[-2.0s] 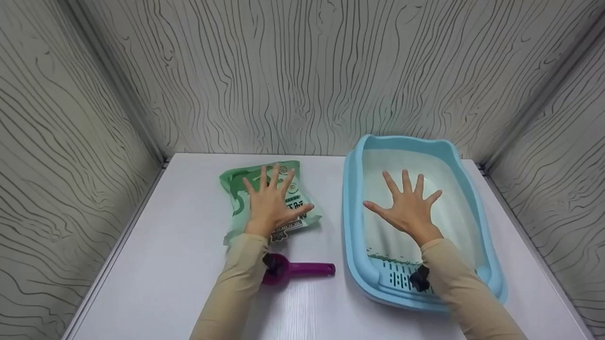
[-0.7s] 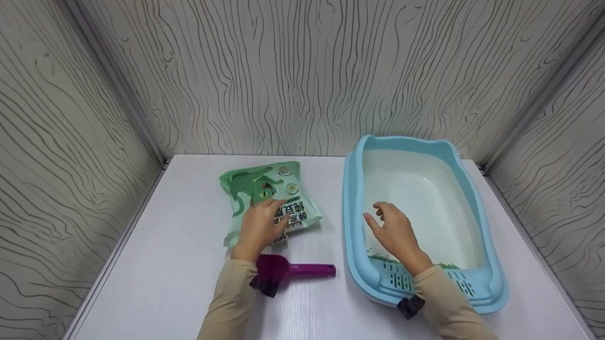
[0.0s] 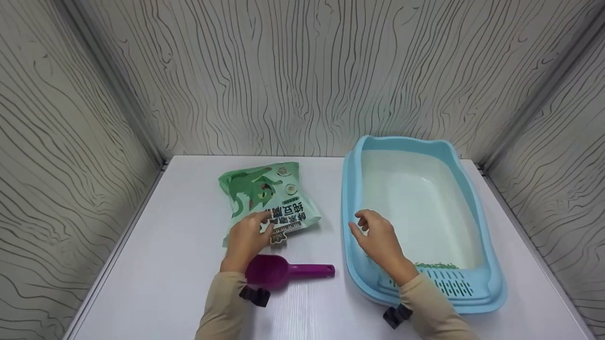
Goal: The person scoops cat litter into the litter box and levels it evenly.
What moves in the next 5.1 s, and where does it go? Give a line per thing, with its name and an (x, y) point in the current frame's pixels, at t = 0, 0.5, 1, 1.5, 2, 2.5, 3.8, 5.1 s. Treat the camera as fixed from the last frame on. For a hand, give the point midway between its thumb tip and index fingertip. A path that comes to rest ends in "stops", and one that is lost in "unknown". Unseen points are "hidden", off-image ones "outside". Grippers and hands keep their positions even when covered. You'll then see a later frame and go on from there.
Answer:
left hand: (279, 227) (264, 234) (254, 239) (244, 241) (235, 242) stops
right hand: (360, 230) (342, 240) (328, 249) (319, 255) (315, 258) (309, 258) (297, 250) (291, 247)

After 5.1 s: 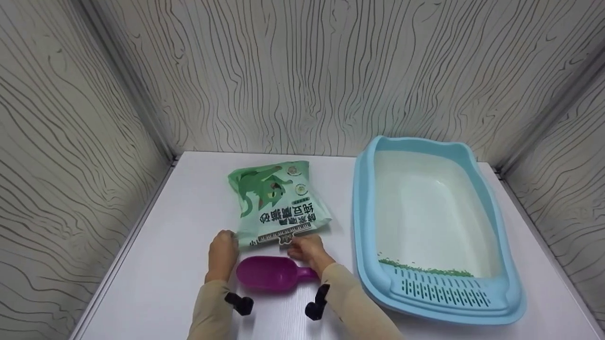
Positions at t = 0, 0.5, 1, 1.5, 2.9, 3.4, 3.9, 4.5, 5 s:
long metal bag clip: (285, 233) (285, 233) (285, 233) (285, 234) (299, 238) (305, 242) (311, 244) stops
right hand: (300, 248) (299, 248) (300, 247) (301, 249) (315, 254) (322, 257) (327, 258) stops

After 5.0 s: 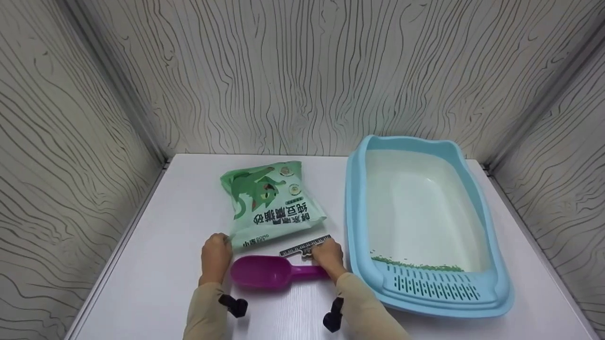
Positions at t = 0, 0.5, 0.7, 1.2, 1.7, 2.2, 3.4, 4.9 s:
left hand: (235, 249) (235, 250) (235, 249) (234, 248) (235, 247) (244, 245) (271, 237) (274, 245)
right hand: (324, 258) (323, 257) (324, 257) (323, 254) (318, 253) (314, 253) (301, 245) (297, 254)

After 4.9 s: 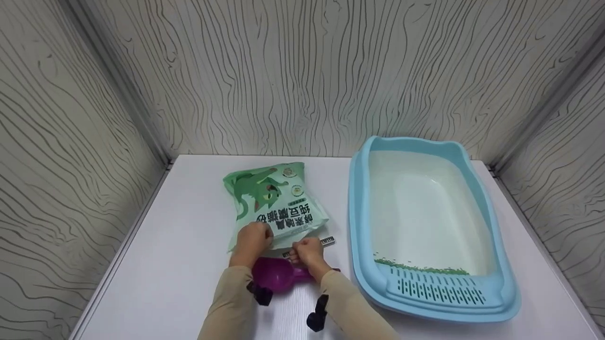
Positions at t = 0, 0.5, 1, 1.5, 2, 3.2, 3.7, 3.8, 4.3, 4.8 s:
left hand: (277, 247) (276, 242) (275, 234) (276, 230) stops
right hand: (299, 255) (301, 257) (301, 259) (302, 262) (308, 262) (311, 279) (317, 286) (317, 286) (317, 289) (322, 292)

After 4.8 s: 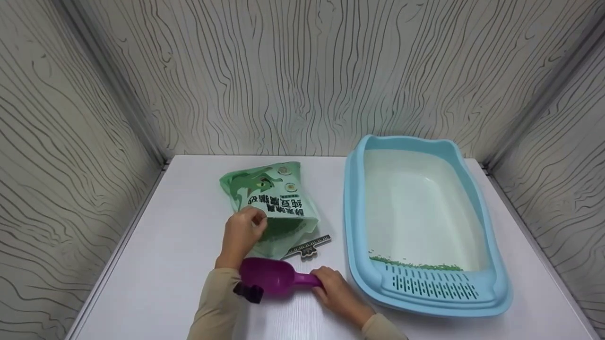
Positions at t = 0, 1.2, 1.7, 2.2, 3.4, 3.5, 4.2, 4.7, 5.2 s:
purple plastic scoop: (284, 279) (294, 270) (293, 263) (295, 260) (297, 253) (297, 253) (287, 245) (284, 241) (281, 238)
right hand: (318, 289) (327, 300) (325, 293) (322, 287) (317, 273) (316, 272) (303, 267) (299, 265) (297, 262)

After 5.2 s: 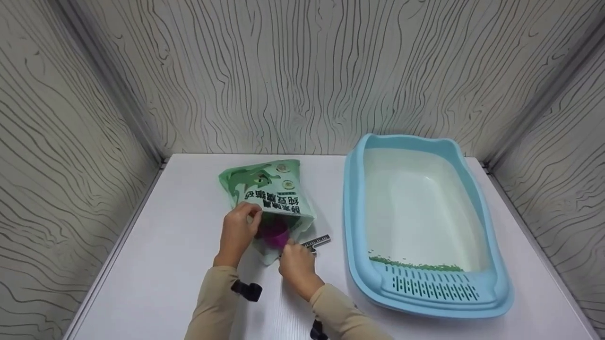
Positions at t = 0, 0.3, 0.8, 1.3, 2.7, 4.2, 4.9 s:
purple plastic scoop: (279, 238) (278, 238) (281, 242) (282, 242) (289, 248) (293, 259) (298, 262)
right hand: (295, 262) (296, 263) (302, 274) (302, 274) (312, 282) (319, 295) (326, 299)

